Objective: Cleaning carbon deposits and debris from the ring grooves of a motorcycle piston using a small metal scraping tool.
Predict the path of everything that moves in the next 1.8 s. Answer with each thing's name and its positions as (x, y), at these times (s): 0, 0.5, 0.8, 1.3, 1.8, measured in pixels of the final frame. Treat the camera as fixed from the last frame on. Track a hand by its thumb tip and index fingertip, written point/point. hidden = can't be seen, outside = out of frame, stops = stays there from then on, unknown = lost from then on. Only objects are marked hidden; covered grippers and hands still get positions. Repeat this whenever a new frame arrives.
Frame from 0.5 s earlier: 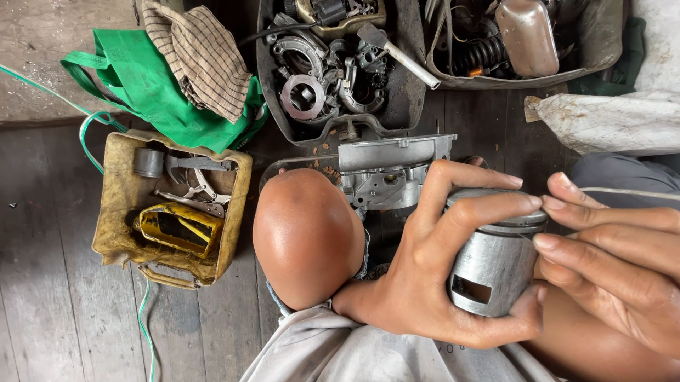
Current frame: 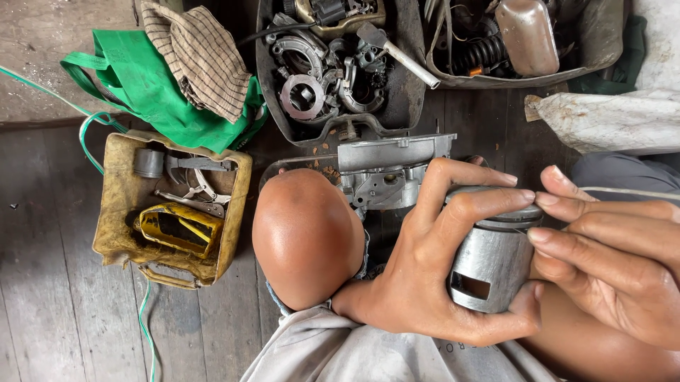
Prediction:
left hand: (532, 290)/(523, 193) (532, 274)/(516, 180) (532, 276)/(514, 182) (531, 274)/(511, 181) (525, 272)/(511, 177)
right hand: (533, 253)/(543, 232) (526, 245)/(542, 225) (528, 240)/(537, 223) (519, 243)/(527, 223) (522, 244)/(529, 222)

